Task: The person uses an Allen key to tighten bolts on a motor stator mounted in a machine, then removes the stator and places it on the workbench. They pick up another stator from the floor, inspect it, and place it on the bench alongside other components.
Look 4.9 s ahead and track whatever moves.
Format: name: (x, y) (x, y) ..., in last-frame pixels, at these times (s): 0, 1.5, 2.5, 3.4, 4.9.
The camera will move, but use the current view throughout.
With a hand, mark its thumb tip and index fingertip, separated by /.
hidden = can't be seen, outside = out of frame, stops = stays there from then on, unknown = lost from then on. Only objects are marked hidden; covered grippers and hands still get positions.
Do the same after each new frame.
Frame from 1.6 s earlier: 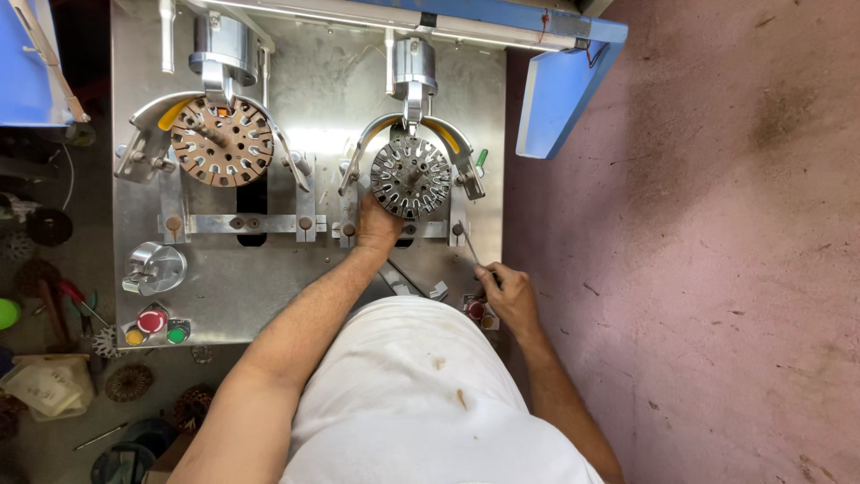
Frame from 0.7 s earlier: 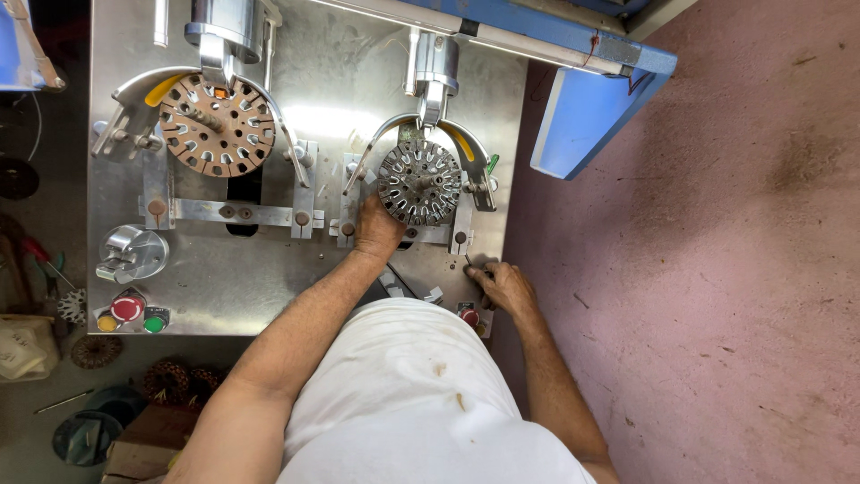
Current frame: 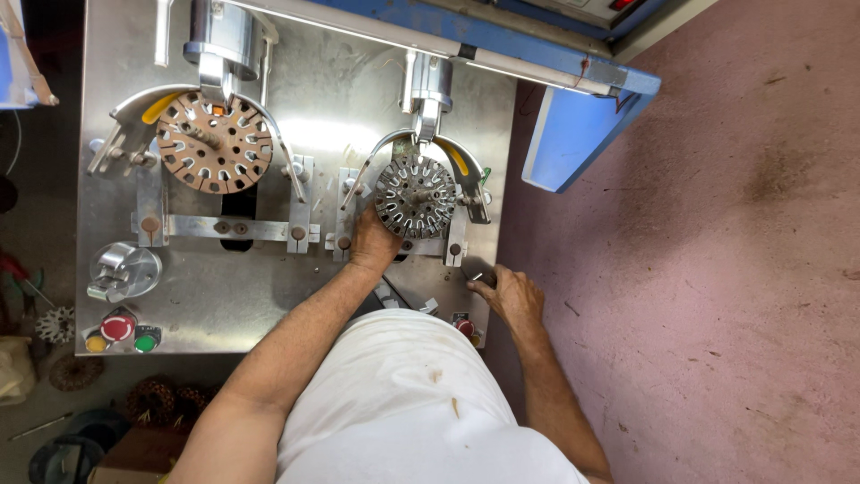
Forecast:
right hand: (465, 285)/(488, 278) (495, 92)/outside (502, 96)/outside (499, 98)/outside (497, 102)/outside

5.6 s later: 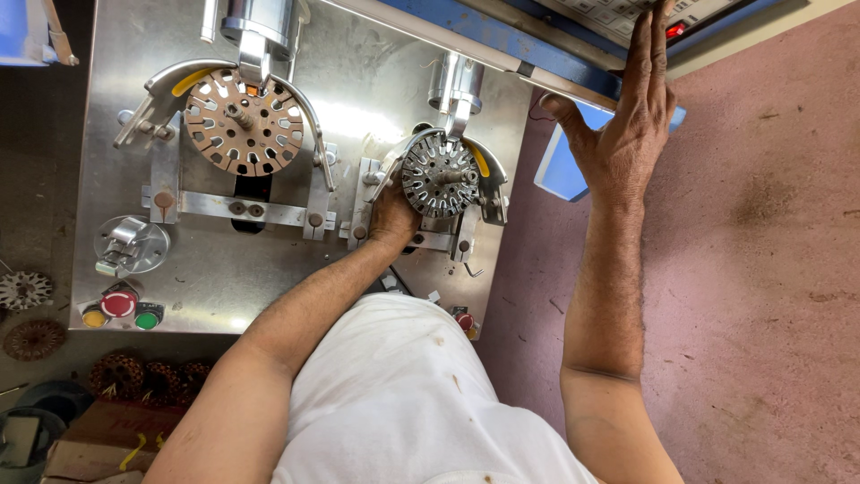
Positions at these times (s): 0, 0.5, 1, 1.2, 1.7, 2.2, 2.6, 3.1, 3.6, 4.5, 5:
left hand: (418, 196)/(415, 176) (411, 195)/(412, 176) (416, 193)/(417, 176) (417, 190)/(418, 176) (419, 191)/(418, 175) (416, 192)/(411, 172) (418, 195)/(404, 169) (418, 197)/(399, 172) (426, 202)/(423, 174) (398, 284)/(382, 280) (385, 305)/(373, 299)
right hand: (541, 116)/(644, 32) (541, 115)/(645, 29) (539, 112)/(645, 32) (543, 117)/(646, 30) (542, 123)/(646, 34) (540, 121)/(644, 35) (543, 120)/(652, 36) (541, 120)/(648, 39) (538, 117)/(642, 49) (510, 276)/(513, 275) (505, 257)/(516, 243)

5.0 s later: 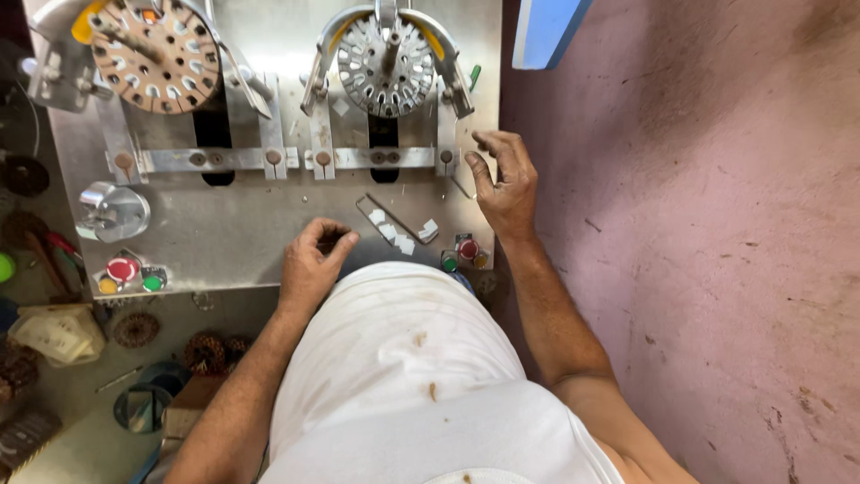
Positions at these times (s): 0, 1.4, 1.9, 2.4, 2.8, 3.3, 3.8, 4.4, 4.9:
left hand: (354, 235)/(344, 232) (320, 198)/(312, 199) stops
right hand: (467, 154)/(477, 134) outside outside outside outside outside outside outside (460, 93)/(479, 59)

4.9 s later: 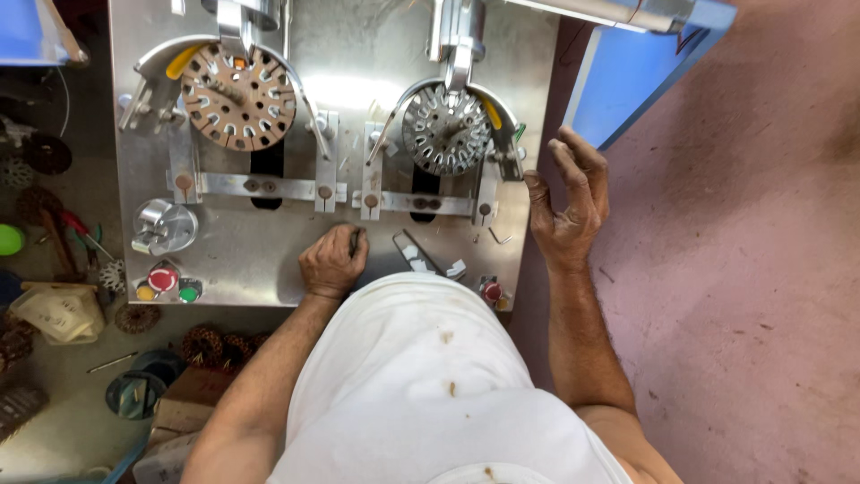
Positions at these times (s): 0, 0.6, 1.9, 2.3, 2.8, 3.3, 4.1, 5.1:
long Allen key: (422, 251) (416, 243) (409, 260) (409, 199) (394, 197) (394, 197) (394, 181) (388, 200)
left hand: (361, 231)/(353, 234) (334, 263)/(337, 252) (429, 77)/(411, 84) (430, 73)/(425, 88) (434, 81)/(420, 85) stops
right hand: (522, 170)/(547, 145) (420, 254)/(432, 253) (406, 280)/(402, 267) (409, 190)/(414, 181) (398, 182)/(401, 173) (400, 172)/(406, 163) (401, 174)/(385, 177) (397, 171)/(383, 174)

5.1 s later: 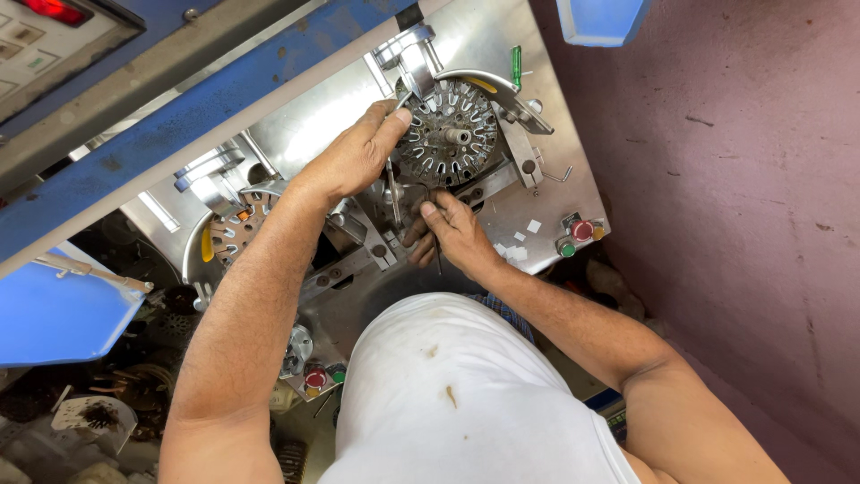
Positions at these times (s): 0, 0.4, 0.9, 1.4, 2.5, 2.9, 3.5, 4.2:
long Allen key: (434, 231) (436, 205) (436, 211) (438, 229) (431, 214) (432, 213) (436, 236) (438, 238)
right hand: (425, 204)/(416, 210) (421, 204)/(427, 201) (422, 202)/(429, 201) (432, 199)/(431, 214) (418, 218)/(426, 197) (425, 216)/(428, 197) (426, 233)/(418, 207) (428, 227)/(415, 217)

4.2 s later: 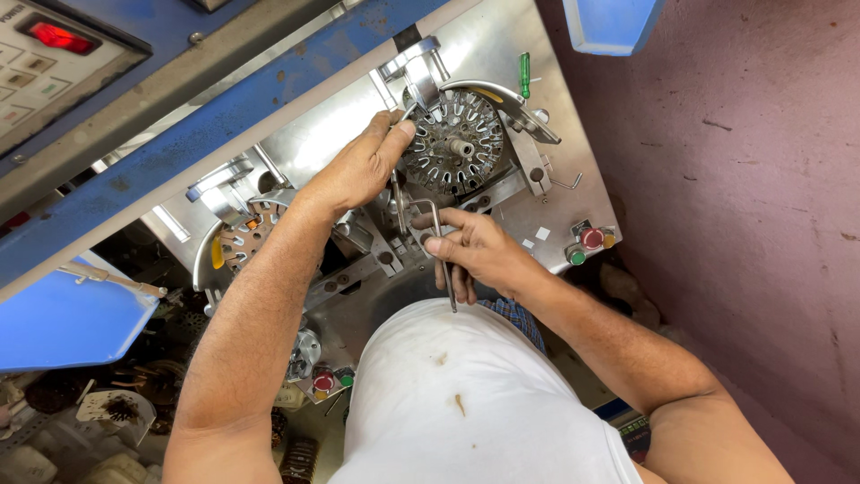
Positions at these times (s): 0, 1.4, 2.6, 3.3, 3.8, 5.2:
long Allen key: (442, 250) (441, 242) (444, 250) (443, 250) (445, 256) (437, 214)
right hand: (431, 240)/(419, 229) (432, 243)/(422, 223) (432, 246)/(430, 198) (438, 236)/(432, 197) (442, 240)/(422, 212) (439, 226)/(442, 207)

